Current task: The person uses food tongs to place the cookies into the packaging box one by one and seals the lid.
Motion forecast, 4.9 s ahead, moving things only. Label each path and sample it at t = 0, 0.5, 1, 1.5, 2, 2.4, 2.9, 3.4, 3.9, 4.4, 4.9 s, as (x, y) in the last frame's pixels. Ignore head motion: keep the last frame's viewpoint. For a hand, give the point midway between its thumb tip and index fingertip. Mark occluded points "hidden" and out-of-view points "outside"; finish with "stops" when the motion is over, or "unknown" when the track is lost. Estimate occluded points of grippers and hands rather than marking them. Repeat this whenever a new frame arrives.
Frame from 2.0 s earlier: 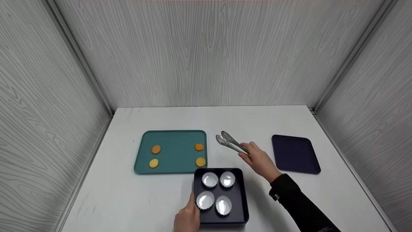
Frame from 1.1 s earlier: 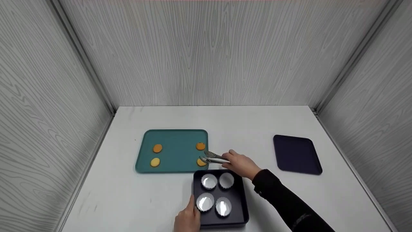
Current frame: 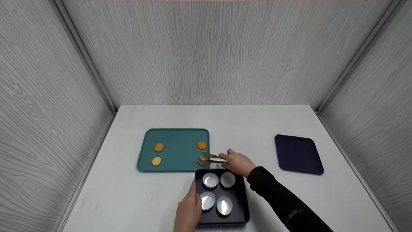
metal food tongs: (214, 159) (221, 157) (220, 156) (221, 158) (220, 160) (219, 161) (220, 159) (223, 156) (235, 164) (242, 176) (241, 178)
round golden cookie: (202, 160) (210, 159) (210, 159) (210, 161) (210, 162) (210, 164) (206, 160) (208, 156) (216, 164) (224, 176) (224, 180)
right hand: (218, 159) (225, 157) (223, 157) (223, 159) (223, 160) (223, 161) (223, 159) (227, 157) (239, 164) (245, 175) (244, 177)

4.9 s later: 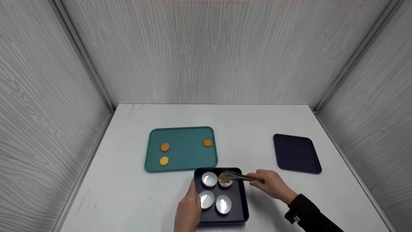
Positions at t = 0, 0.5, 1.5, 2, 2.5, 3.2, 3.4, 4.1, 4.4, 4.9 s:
metal food tongs: (242, 177) (242, 177) (240, 172) (241, 160) (235, 149) (225, 141) (223, 140) (217, 141) stops
right hand: (244, 176) (244, 176) (243, 173) (245, 164) (240, 153) (227, 144) (225, 143) (220, 144) stops

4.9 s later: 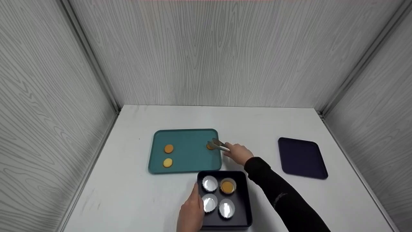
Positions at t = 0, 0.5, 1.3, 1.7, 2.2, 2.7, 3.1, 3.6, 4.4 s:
metal food tongs: (220, 146) (228, 147) (233, 146) (232, 147) (233, 147) (234, 147) (235, 149) (236, 151) (230, 160)
teal tray: (185, 151) (192, 152) (198, 152) stops
chipped orange cookie: (211, 146) (218, 147) (223, 147) (223, 147) (223, 147) (223, 148) (224, 149) (224, 151) (215, 158)
right hand: (222, 148) (229, 148) (234, 148) (233, 148) (234, 147) (234, 147) (236, 149) (237, 151) (233, 160)

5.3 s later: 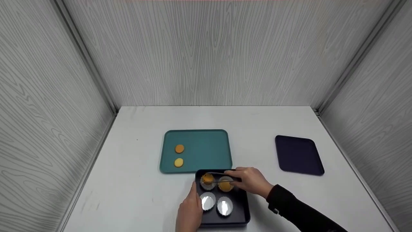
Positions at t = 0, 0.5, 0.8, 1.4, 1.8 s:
metal food tongs: (222, 177) (221, 180) (221, 179) (222, 173) (224, 166)
right hand: (225, 175) (224, 177) (224, 176) (224, 172) (226, 165)

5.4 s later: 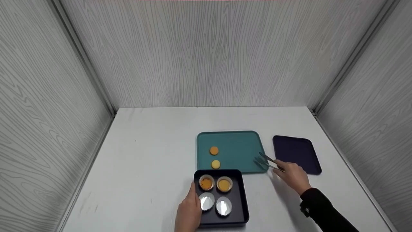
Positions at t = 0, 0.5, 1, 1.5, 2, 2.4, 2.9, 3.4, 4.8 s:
metal food tongs: (270, 162) (254, 157) (240, 160) (230, 161) (227, 162) stops
right hand: (271, 163) (256, 158) (240, 159) (231, 160) (230, 160) stops

